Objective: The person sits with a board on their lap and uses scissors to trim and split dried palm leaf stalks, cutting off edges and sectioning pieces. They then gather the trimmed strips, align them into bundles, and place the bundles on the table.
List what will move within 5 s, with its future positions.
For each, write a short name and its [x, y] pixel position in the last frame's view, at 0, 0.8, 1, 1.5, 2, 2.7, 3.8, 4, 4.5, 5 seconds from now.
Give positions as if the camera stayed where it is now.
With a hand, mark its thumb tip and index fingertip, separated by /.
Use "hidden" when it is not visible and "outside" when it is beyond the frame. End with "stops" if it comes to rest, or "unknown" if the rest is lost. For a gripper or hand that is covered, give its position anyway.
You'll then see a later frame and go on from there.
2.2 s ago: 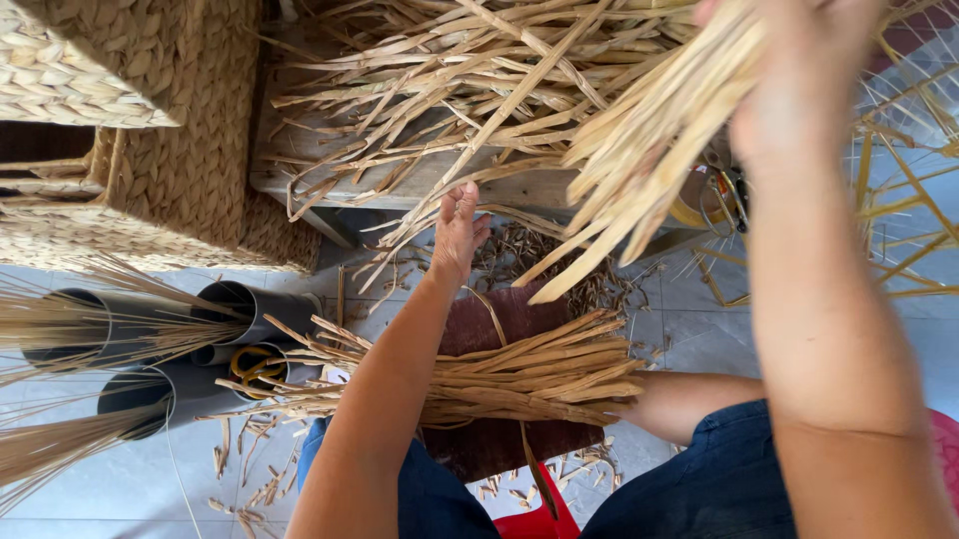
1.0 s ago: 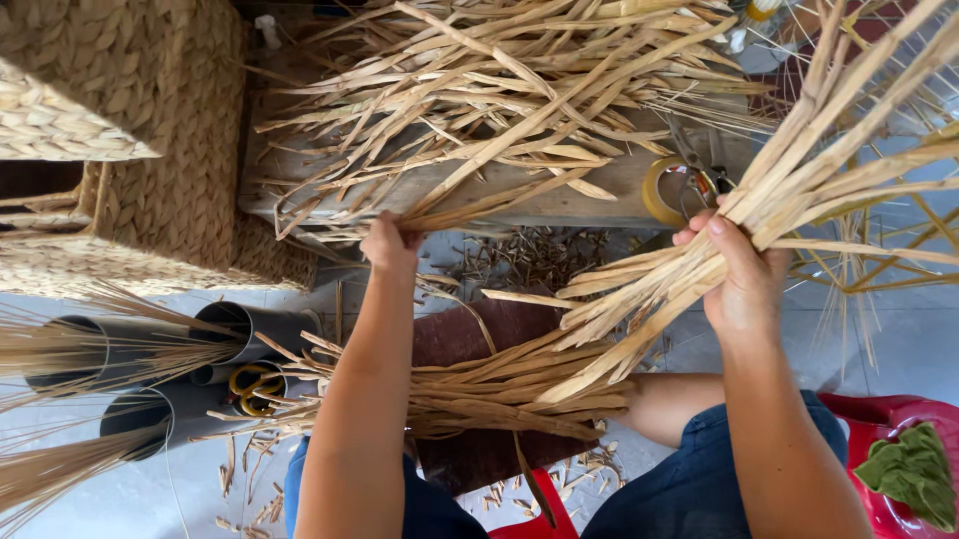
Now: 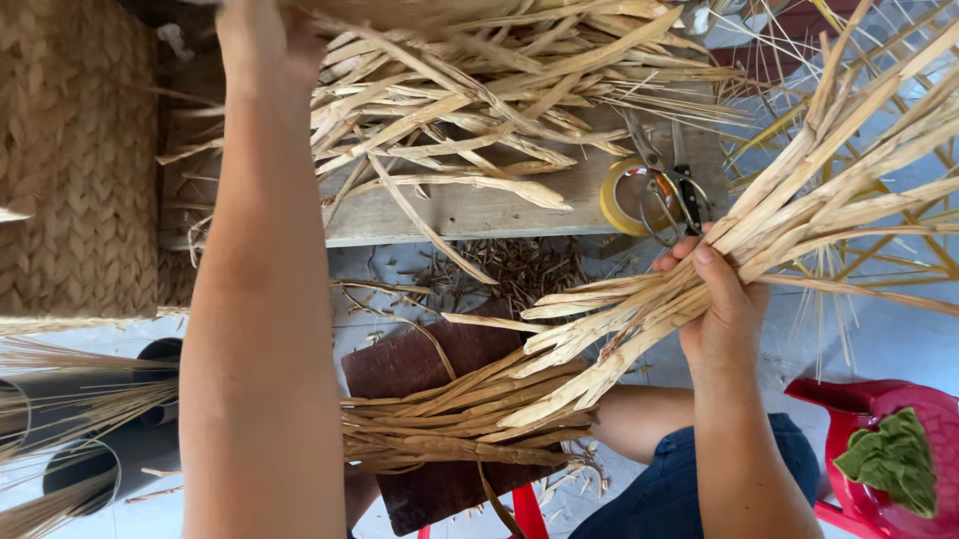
large bundle of dried palm strips: [742, 252] [747, 277] [759, 287] [803, 384] [808, 321] [817, 204] [456, 375] [450, 343] [356, 315] [334, 320]
left hand: outside [472, 200]/[463, 218] [450, 263]/[440, 283] [387, 286]/[381, 274] [382, 301]/[378, 281] [372, 275]/[359, 270] [476, 484]/[457, 253] [498, 425]/[515, 321] [407, 337]/[398, 260] [357, 363]/[359, 294]
right hand: [702, 252]/[712, 229] [737, 263]/[747, 239] [753, 280]/[761, 260] [848, 356]/[842, 342] unknown

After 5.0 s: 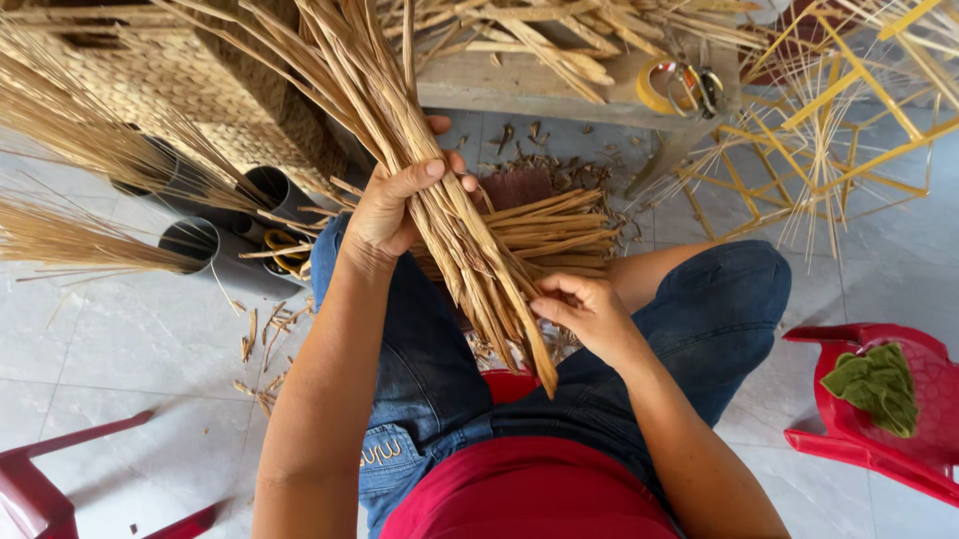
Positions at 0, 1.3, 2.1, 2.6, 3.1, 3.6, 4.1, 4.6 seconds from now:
large bundle of dried palm strips: [412, 157] [429, 171] [455, 169] [459, 168] [454, 174] [439, 178] [427, 170] [398, 170]
left hand: [436, 163]/[442, 124] [451, 171]/[459, 158] [487, 173]/[483, 162] [479, 166]/[484, 140] [485, 174]/[484, 156] [470, 170]/[470, 170] [454, 165]/[447, 139] [414, 159]/[411, 120]
right hand: [539, 301]/[530, 289] [851, 295]/[844, 271] [488, 225]/[495, 211] [500, 219]/[502, 219] [514, 268]/[526, 255] [525, 304]/[543, 279] [517, 289]/[524, 286] [682, 262]/[669, 242]

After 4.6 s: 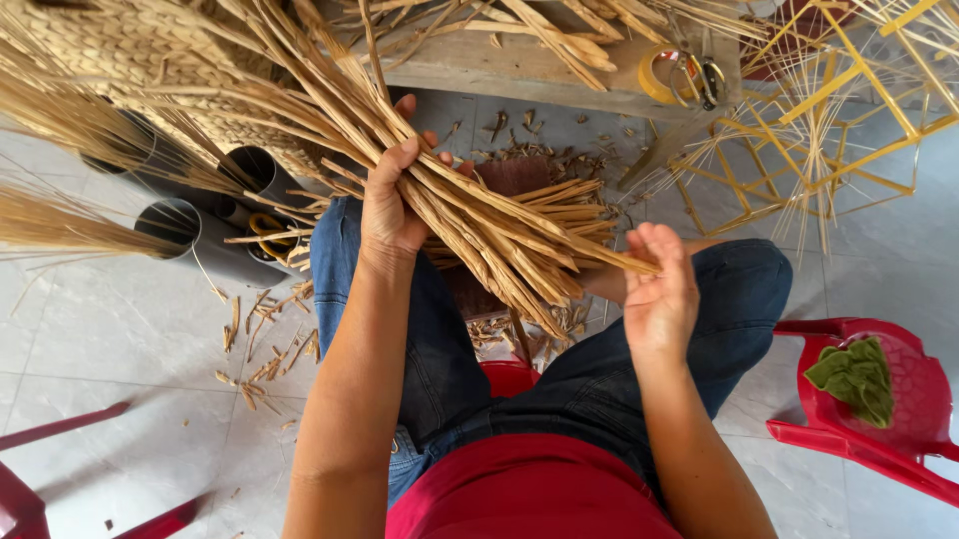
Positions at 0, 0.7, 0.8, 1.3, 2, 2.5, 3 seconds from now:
left hand: [410, 141]/[407, 101] [425, 153]/[418, 110] [432, 156]/[425, 112] [427, 155]/[424, 121] [416, 141]/[411, 131] [397, 147]/[383, 117] [416, 158]/[399, 114]
right hand: [677, 254]/[664, 233] [556, 251]/[554, 226] [564, 232]/[572, 202] [535, 241]/[537, 228] [498, 278]/[511, 276] [634, 242]/[588, 228] [627, 211]/[578, 187]

